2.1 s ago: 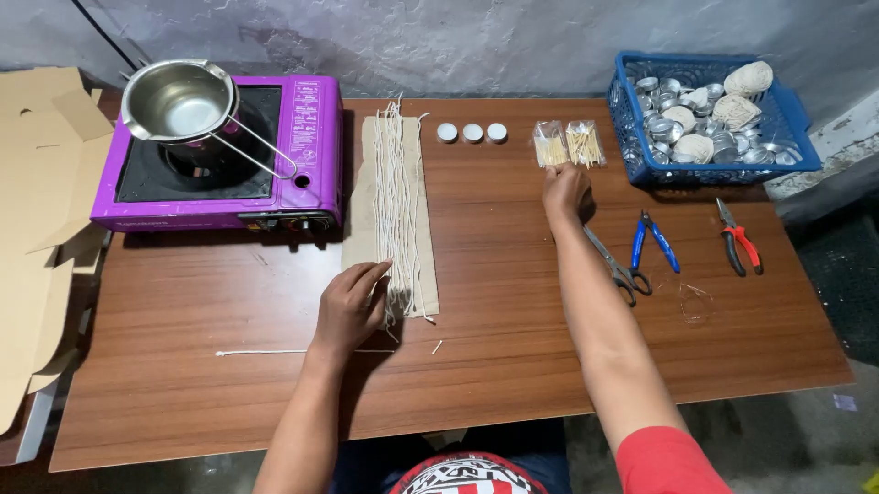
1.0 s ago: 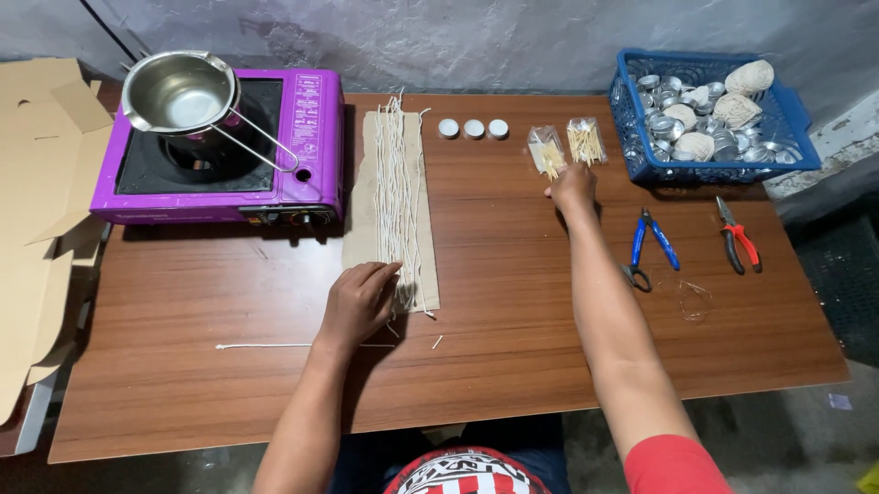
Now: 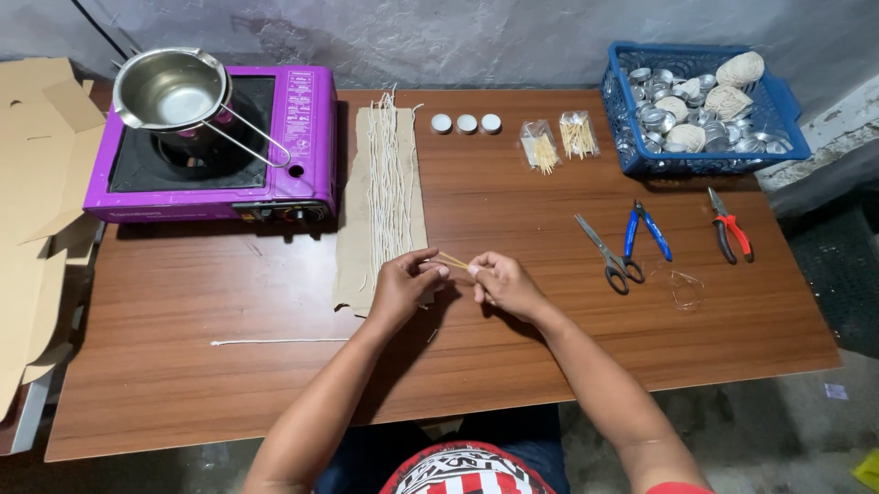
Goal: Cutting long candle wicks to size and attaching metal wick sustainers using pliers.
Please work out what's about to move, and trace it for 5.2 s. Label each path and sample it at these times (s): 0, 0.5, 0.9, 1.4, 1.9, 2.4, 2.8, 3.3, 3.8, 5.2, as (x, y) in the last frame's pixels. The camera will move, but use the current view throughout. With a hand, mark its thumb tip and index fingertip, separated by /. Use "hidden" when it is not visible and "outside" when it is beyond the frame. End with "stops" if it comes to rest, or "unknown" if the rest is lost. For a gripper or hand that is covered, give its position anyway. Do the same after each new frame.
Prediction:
pair of wooden toothpicks: (455, 262) (450, 277) (449, 278) (451, 291) (437, 276) (434, 275) (433, 274) (439, 279) (462, 304) (419, 275)
thin coiled copper wire: (684, 288) (684, 288) (684, 288) (684, 288) (677, 273) (671, 284) (686, 261) (548, 261) (486, 262) (655, 252)
left hand: (447, 272)/(437, 253) (444, 274)/(439, 259) (447, 276)/(440, 267) (430, 301)/(448, 289) (429, 281)/(430, 278) (428, 280)/(428, 276) (425, 278)/(428, 274) (436, 279)/(438, 276) (459, 304)/(464, 300) (413, 274)/(415, 275)
right hand: (472, 273)/(466, 268) (463, 285)/(459, 281) (462, 285)/(457, 282) (461, 291)/(458, 290) (694, 271)/(694, 260) (671, 285)/(677, 274) (700, 267)/(713, 255) (575, 252)/(569, 240) (499, 273)/(492, 261) (684, 251)/(673, 235)

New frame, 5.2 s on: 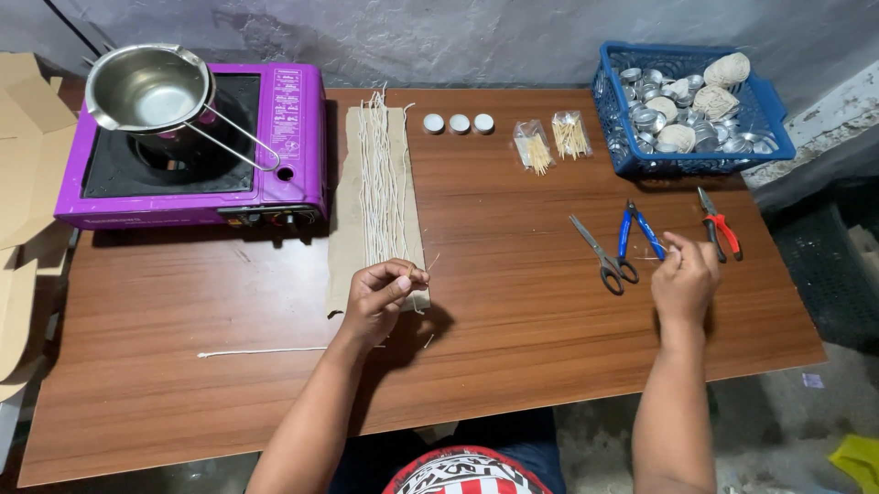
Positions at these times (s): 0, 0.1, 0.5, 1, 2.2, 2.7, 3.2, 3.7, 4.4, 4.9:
pair of wooden toothpicks: (415, 281) (410, 281) (442, 289) (452, 304) (461, 305) (451, 289) stops
thin coiled copper wire: (651, 255) (666, 250) (637, 263) (562, 256) (521, 293) (505, 280) (578, 282) (573, 285) (553, 285) (557, 286)
left hand: (409, 281)/(411, 281) (403, 280)/(405, 278) (442, 297)/(443, 296) (453, 308)/(453, 306) (458, 313)/(459, 312) (448, 295)/(449, 288) (455, 304)/(456, 296) (452, 295)/(454, 293) stops
right hand: (677, 252)/(667, 237) (697, 253)/(684, 236) (650, 259)/(640, 245) (570, 265)/(575, 260) (546, 273)/(539, 281) (509, 269)/(503, 261) (471, 282)/(469, 276) (475, 279)/(472, 273) (459, 298)/(456, 294) (462, 297)/(460, 293)

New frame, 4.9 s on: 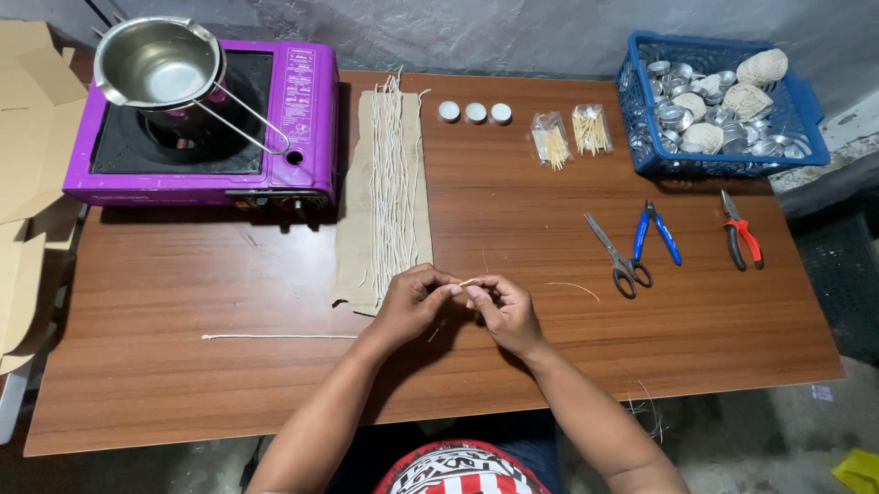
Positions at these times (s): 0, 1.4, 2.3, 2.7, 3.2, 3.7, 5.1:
pair of wooden toothpicks: (463, 284) (460, 299) (461, 285) (461, 288) (470, 312) (467, 290) (468, 288)
thin coiled copper wire: (570, 285) (583, 277) (589, 286) (587, 297) stops
left hand: (459, 286)/(459, 282) (453, 302)/(454, 299) (461, 294)/(462, 290) (456, 290)/(457, 287) (463, 311)/(464, 310) (462, 292)/(462, 289) (462, 290)/(462, 287)

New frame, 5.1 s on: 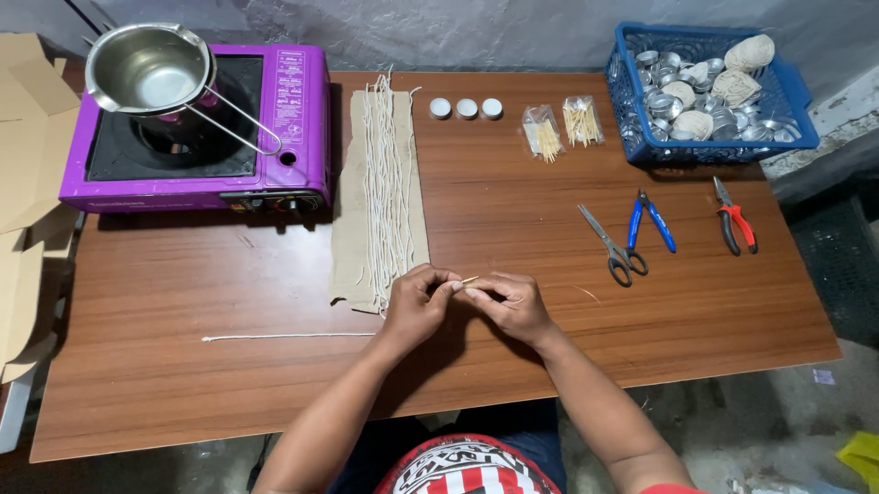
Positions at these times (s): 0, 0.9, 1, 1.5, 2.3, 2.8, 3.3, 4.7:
pair of wooden toothpicks: (464, 281) (474, 305) (474, 301) (457, 262) (447, 254) (449, 250) (449, 253) (440, 242)
thin coiled copper wire: (585, 291) (594, 291) (594, 292) (570, 275) hidden hidden hidden hidden
blue-handled wire cutters: (646, 214) (646, 214) (646, 214) (646, 214) (651, 205) (498, 292) (473, 290) (472, 256)
left hand: (459, 283)/(458, 281) (466, 304)/(464, 303) (467, 298)/(465, 299) (452, 266)/(455, 258) (451, 265)/(449, 254) (452, 268)/(451, 254) (448, 265)/(448, 251) (439, 254)/(438, 241)
right hand: (466, 291)/(462, 290) (477, 298)/(470, 297) (480, 296)/(471, 295) (481, 275)/(477, 253) (638, 214)/(664, 201) (513, 292)/(484, 290) (485, 286)/(460, 285) (482, 262)/(463, 258)

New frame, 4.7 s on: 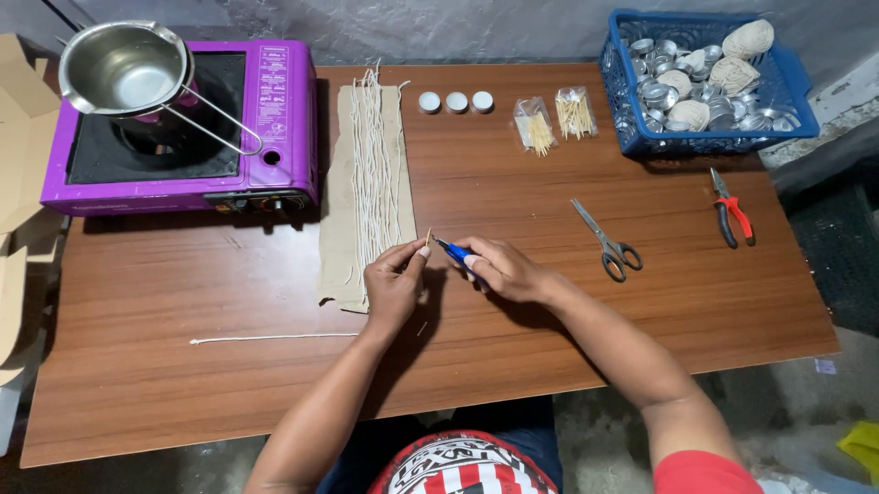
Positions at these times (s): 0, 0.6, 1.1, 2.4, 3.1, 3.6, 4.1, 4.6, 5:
pair of wooden toothpicks: (427, 240) (425, 244) (421, 244) (425, 249) (423, 247) (414, 248) (415, 246) (421, 246) (441, 262)
blue-handled wire cutters: (459, 255) (507, 233) (645, 200) (710, 200) (691, 133) (522, 149) (481, 182) (504, 182) (507, 183)
left hand: (427, 253)/(425, 239) (424, 255)/(422, 241) (420, 255)/(417, 242) (422, 260)/(424, 249) (418, 257)/(422, 248) (417, 260)/(416, 247) (416, 258)/(414, 246) (421, 260)/(422, 249) (433, 273)/(435, 265)
right hand: (470, 261)/(451, 256) (509, 247)/(496, 219) (634, 212)/(653, 193) (698, 211)/(721, 197) (667, 150)/(704, 107) (517, 164)/(520, 126) (484, 197)/(473, 163) (505, 198)/(499, 167) (454, 268)/(449, 251)

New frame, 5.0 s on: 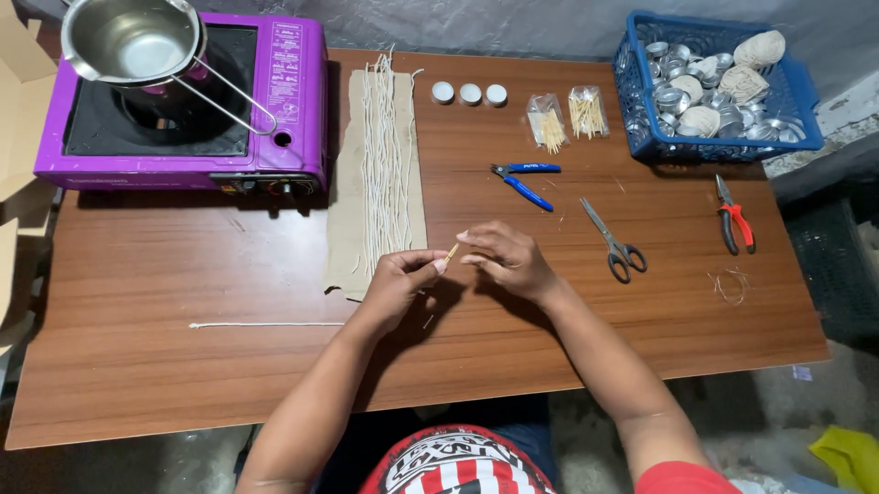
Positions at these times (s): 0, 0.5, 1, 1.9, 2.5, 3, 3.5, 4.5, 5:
pair of wooden toothpicks: (450, 254) (455, 272) (455, 271) (460, 271) stops
left hand: (442, 265)/(443, 257) (451, 281)/(453, 270) (450, 283)/(451, 279) (450, 274)/(459, 272) (445, 274)/(456, 270) (458, 275)/(456, 274) (458, 279)/(456, 275) (460, 278)/(463, 276) (457, 270)/(461, 267)
right hand: (464, 261)/(461, 243) (462, 268)/(461, 262) (463, 269)/(455, 267) (467, 270)/(465, 273) stops

